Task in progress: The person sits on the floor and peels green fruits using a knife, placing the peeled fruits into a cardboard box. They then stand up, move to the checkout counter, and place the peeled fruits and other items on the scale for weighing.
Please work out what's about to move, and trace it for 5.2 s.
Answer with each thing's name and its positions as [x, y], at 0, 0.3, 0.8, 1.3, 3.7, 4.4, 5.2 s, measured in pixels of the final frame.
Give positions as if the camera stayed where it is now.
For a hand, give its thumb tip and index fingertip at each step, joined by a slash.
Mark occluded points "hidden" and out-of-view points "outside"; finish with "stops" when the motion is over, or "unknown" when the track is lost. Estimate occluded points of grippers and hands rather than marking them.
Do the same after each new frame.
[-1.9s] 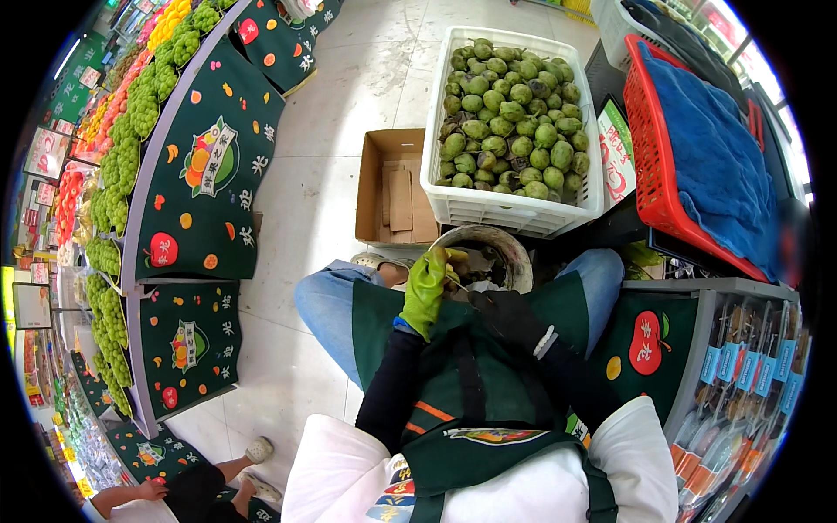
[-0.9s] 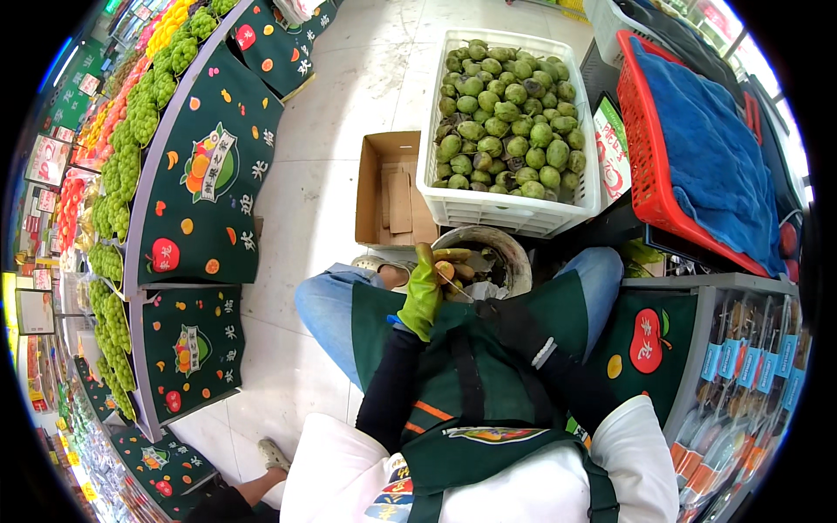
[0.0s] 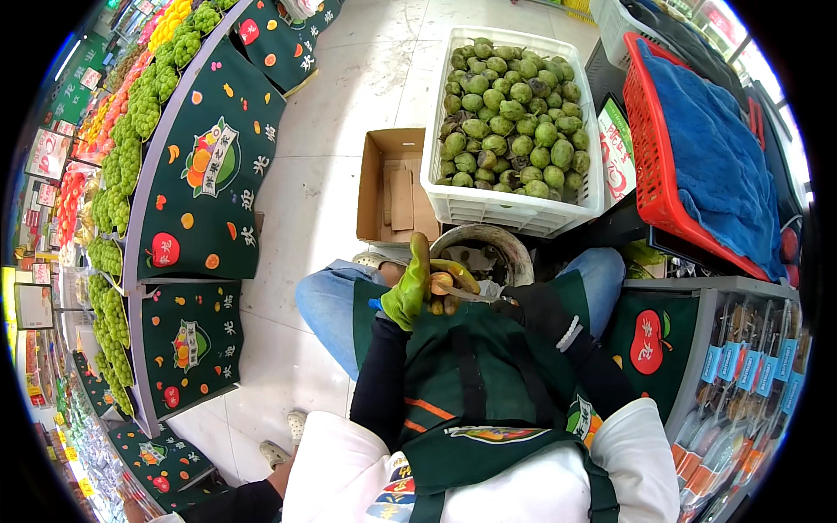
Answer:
wooden-handled knife: [476, 297] [476, 297] [475, 296] [478, 283] [480, 114] stops
open cardboard box: [398, 186] [398, 186] [398, 186] [398, 186] [404, 186] [278, 208] [345, 298]
peeled tan walnut: [441, 282] [442, 281] [442, 282] [443, 281] hidden [195, 313] hidden
left hand: [416, 238]/[471, 289] [416, 238]/[474, 291] [421, 234]/[475, 291] [420, 233]/[479, 287] [405, 238]/[407, 248] [198, 304]/[203, 284] [187, 338]/[195, 339]
right hand: [498, 309]/[506, 301] [498, 308]/[504, 299] [499, 308]/[504, 299] [495, 300]/[502, 293] [517, 302]/[513, 284] [471, 206]/[479, 173] [501, 337]/[510, 298]

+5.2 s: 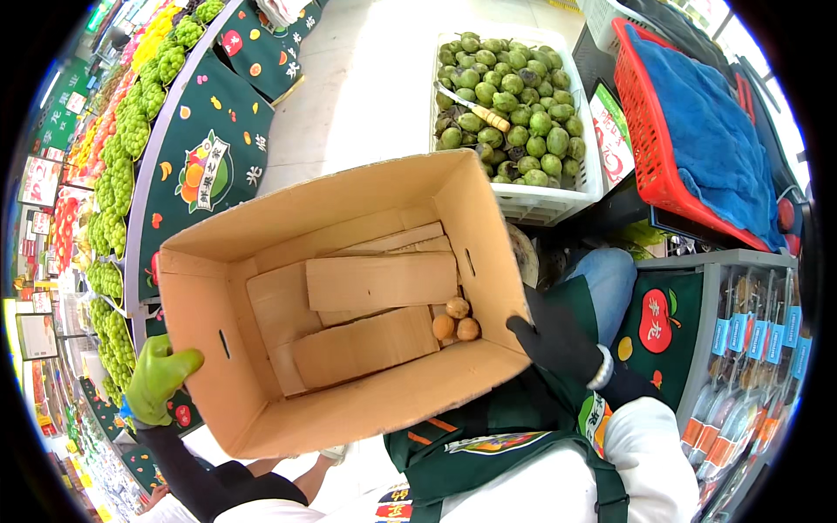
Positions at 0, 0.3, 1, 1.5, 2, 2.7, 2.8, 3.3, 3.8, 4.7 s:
open cardboard box: [356, 301] [432, 287] [485, 273] stops
peeled tan walnut: [458, 307] [458, 307] hidden hidden hidden [515, 278] [505, 280] [504, 282] [503, 286] hidden
peeled tan walnut: [443, 327] [443, 327] [443, 327] [443, 327] [443, 327] [443, 327] [443, 327] [482, 314] [517, 302] hidden
left hand: [196, 356]/[204, 356] [287, 302]/[287, 310] [386, 268]/[376, 279] [360, 269]/[356, 278] [409, 281]/[424, 274] [428, 272]/[427, 262] [419, 274]/[417, 264] [423, 262]/[416, 248] [424, 230]/[422, 227] [543, 295]/[535, 259]
right hand: [513, 327]/[519, 287] [572, 319]/[587, 289] [549, 298]/[536, 275] [522, 307]/[521, 300] [517, 322]/[523, 302] [491, 275]/[490, 261] [493, 282]/[492, 261] [474, 319]/[473, 309] [516, 290]/[500, 279] [515, 264]/[489, 251]

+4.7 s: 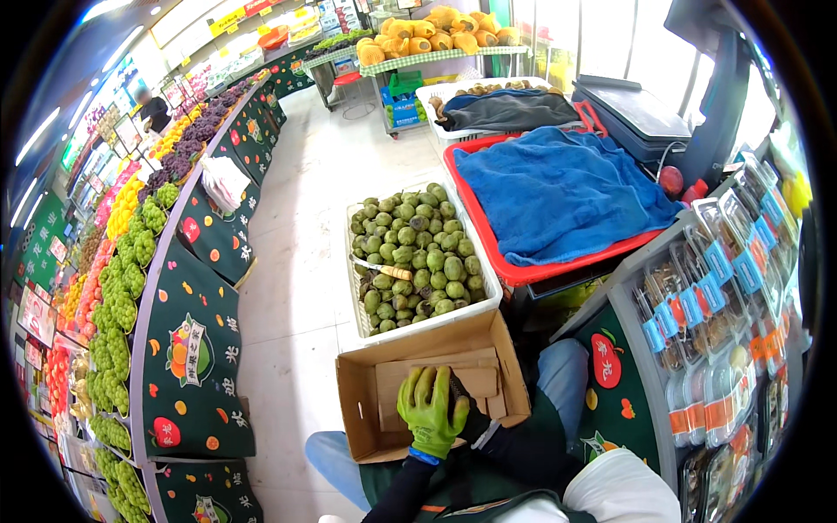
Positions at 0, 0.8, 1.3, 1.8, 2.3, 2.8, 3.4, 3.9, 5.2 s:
peeled tan walnut: hidden [414, 291] [542, 73] [452, 90] hidden hidden hidden hidden hidden
peeled tan walnut: hidden [450, 288] [558, 76] [455, 102] hidden hidden hidden hidden hidden
peeled tan walnut: hidden [475, 349] [566, 76] [435, 98] [392, 126] [385, 149] hidden hidden hidden
blue and black cloth: [507, 110] [507, 110] [519, 108] [533, 90] [503, 109] stops
left hand: [463, 394]/[445, 371] [443, 124]/[424, 113] [465, 110]/[455, 108] [490, 106]/[481, 97] [436, 102]/[420, 103] [388, 320]/[361, 326] [418, 350]/[404, 337] [396, 363]/[383, 361] [381, 433]/[380, 434]
right hand: [450, 380]/[426, 377] [443, 283]/[420, 288] [554, 75]/[545, 73] [453, 92]/[456, 91] [488, 95]/[480, 86] [400, 161]/[392, 158] [404, 200]/[404, 202] [451, 97]/[434, 87] [540, 306]/[552, 250]

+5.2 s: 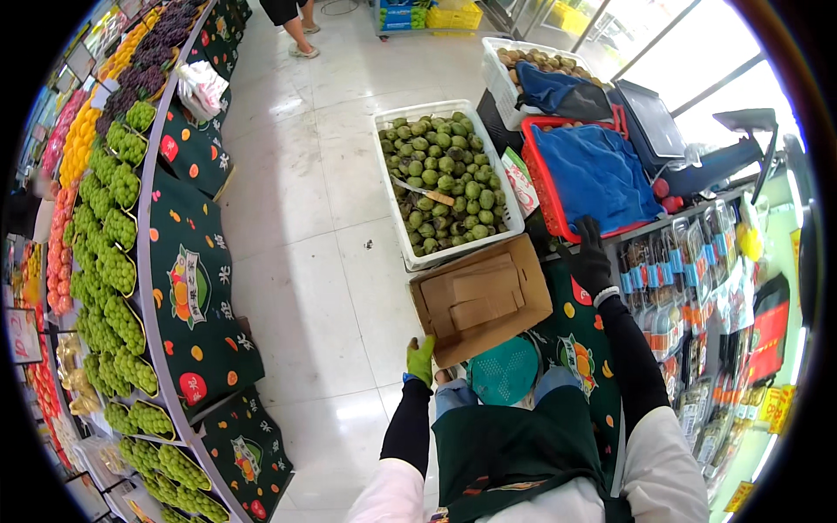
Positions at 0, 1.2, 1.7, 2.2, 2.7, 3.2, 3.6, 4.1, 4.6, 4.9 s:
open cardboard box: [481, 298] [481, 298] [481, 298] [481, 298] [481, 298] [457, 315] [389, 382] [391, 396] [371, 384] [327, 377]
teal plastic stool: [504, 369] [504, 369] [504, 369] [504, 369] [503, 364] [516, 348] [516, 348] [516, 348] [496, 326] [491, 333]
left hand: [429, 337]/[417, 337] [411, 389]/[405, 385] [411, 404]/[434, 410] [355, 382]/[366, 382] [419, 358]/[410, 369] [386, 379]/[384, 383] [367, 479]/[366, 481] [386, 489]/[384, 490] [381, 479]/[381, 480] [364, 463]/[369, 465]
right hand: [566, 251]/[582, 219] [423, 433]/[416, 415] [417, 435]/[410, 422] [416, 451]/[408, 432] [512, 381]/[523, 374] [496, 352]/[503, 335] [472, 346]/[475, 331] [463, 328]/[465, 315] [447, 346]/[445, 340] [463, 370]/[459, 365]

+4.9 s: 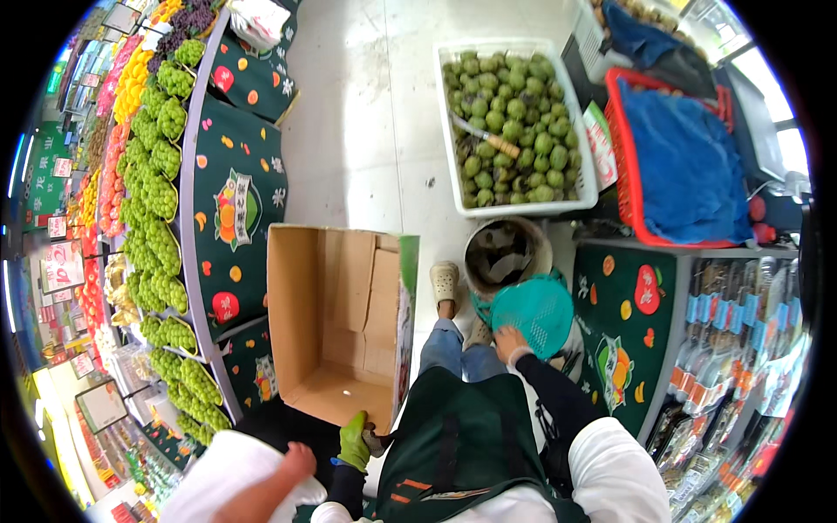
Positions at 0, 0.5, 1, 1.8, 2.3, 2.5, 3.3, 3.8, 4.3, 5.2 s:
open cardboard box: [343, 323] [326, 255] [345, 188] [497, 162] [537, 130] stops
left hand: [362, 415]/[369, 417] [348, 351]/[356, 359] [333, 308]/[330, 315] [421, 57]/[415, 59] [506, 80]/[521, 105] [521, 88]/[548, 121] [499, 108]/[538, 105] [508, 72]/[531, 98] [538, 170]/[562, 192] [526, 121]/[534, 123]
right hand: [498, 342]/[496, 335] [535, 347]/[538, 337] [506, 302]/[519, 288] [492, 286]/[504, 278] [527, 238]/[552, 251] [543, 185]/[567, 196] [547, 154]/[541, 159] [546, 102]/[546, 112] [575, 194]/[579, 198] [555, 96]/[546, 106]

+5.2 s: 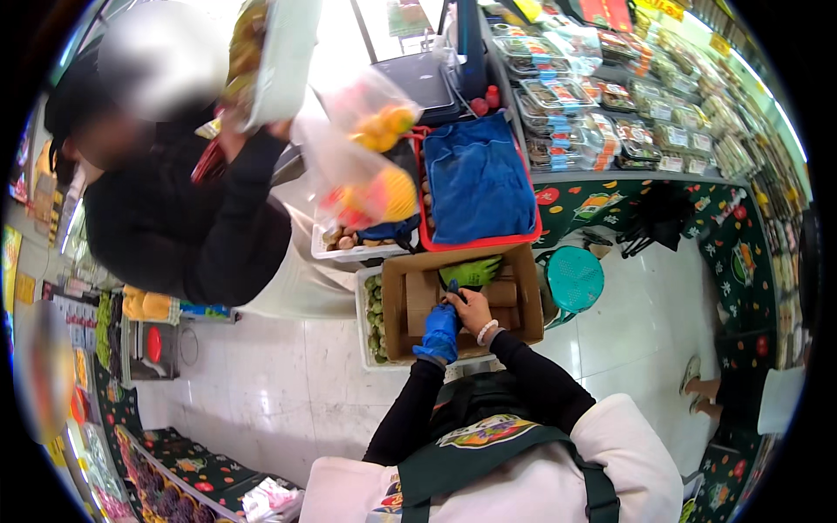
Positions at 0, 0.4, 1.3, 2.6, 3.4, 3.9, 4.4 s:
left hand: [460, 314]/[458, 307] [467, 332]/[470, 315] [444, 308]/[453, 301] [472, 295]/[451, 275] [465, 296]/[483, 285] [481, 301]/[487, 280] [484, 300]/[493, 278]
right hand: [450, 295]/[451, 300] [478, 280]/[487, 283] [455, 324]/[453, 319] [476, 284]/[468, 285] [488, 283]/[485, 285] [494, 285]/[492, 293] [497, 275]/[493, 278]

